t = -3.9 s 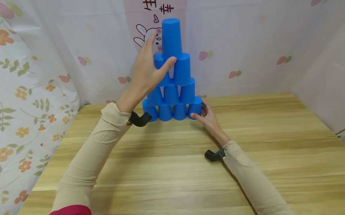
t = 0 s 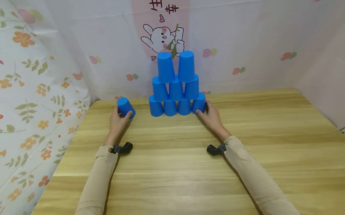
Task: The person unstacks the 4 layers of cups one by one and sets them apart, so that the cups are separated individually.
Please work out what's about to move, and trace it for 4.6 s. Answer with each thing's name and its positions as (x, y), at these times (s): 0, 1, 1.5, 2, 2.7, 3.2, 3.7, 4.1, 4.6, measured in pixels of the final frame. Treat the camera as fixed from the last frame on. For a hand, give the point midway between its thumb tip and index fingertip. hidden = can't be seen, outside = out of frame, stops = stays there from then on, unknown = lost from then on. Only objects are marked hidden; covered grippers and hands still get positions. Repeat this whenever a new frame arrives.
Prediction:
blue plastic cup: (126, 108) (126, 105) (125, 105) (124, 104) (121, 104) stops
left hand: (128, 108) (127, 109) (128, 110) (129, 111) (127, 108) (112, 92) (127, 62) (159, 55) (161, 53)

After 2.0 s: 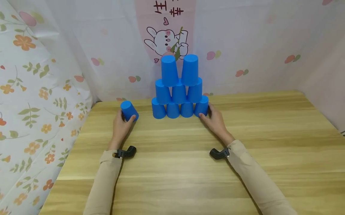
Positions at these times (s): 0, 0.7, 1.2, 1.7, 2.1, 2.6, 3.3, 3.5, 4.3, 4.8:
blue plastic cup: (129, 111) (127, 111) (133, 118) stops
blue plastic cup: (169, 71) (169, 71) (169, 71) (169, 71) (169, 71) (169, 71) (170, 71) (167, 68) (132, 60) (115, 71)
left hand: (131, 113) (130, 110) (115, 95) (131, 66) (163, 58) (165, 56) (171, 63) (169, 60) (131, 50) (113, 61)

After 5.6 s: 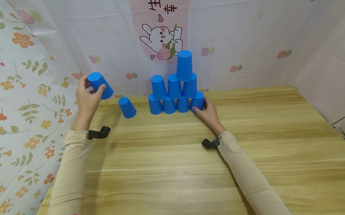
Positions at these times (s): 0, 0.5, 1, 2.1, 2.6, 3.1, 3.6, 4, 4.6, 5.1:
blue plastic cup: (101, 86) (104, 99) (112, 107) (117, 110) stops
left hand: (99, 79) (101, 93) (109, 102) (104, 97) (113, 66) (150, 55) (177, 56) (184, 56) stops

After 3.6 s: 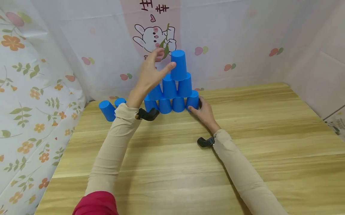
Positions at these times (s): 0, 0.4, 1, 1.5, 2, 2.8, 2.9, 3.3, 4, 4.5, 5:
blue plastic cup: (178, 65) (178, 65) (179, 65) (177, 64) (169, 66) (143, 73) (140, 74) (128, 77) (108, 84) (96, 93) (87, 100)
left hand: (170, 56) (177, 56) (178, 58) (177, 57) (169, 57) (141, 66) (138, 67) (124, 70) (102, 77) (90, 87) (81, 94)

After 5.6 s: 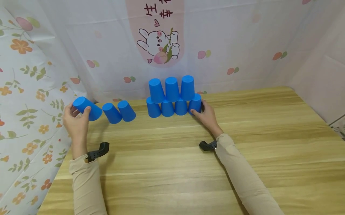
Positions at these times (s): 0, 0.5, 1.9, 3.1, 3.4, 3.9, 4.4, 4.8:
blue plastic cup: (88, 109) (91, 115) (101, 112) stops
blue plastic cup: (157, 91) (157, 91) (157, 91) (157, 91) (157, 89) (157, 89) (153, 91) (142, 98)
left hand: (82, 103) (86, 111) (88, 106) (151, 82) (157, 82) (156, 82) (152, 85) (141, 93)

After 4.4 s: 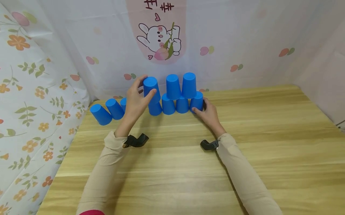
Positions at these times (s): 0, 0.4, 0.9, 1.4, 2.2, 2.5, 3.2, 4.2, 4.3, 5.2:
blue plastic cup: (152, 90) (141, 98) (128, 107) (119, 114) (114, 117) stops
left hand: (153, 82) (141, 91) (126, 100) (116, 107) (111, 111) (110, 112) (113, 113) stops

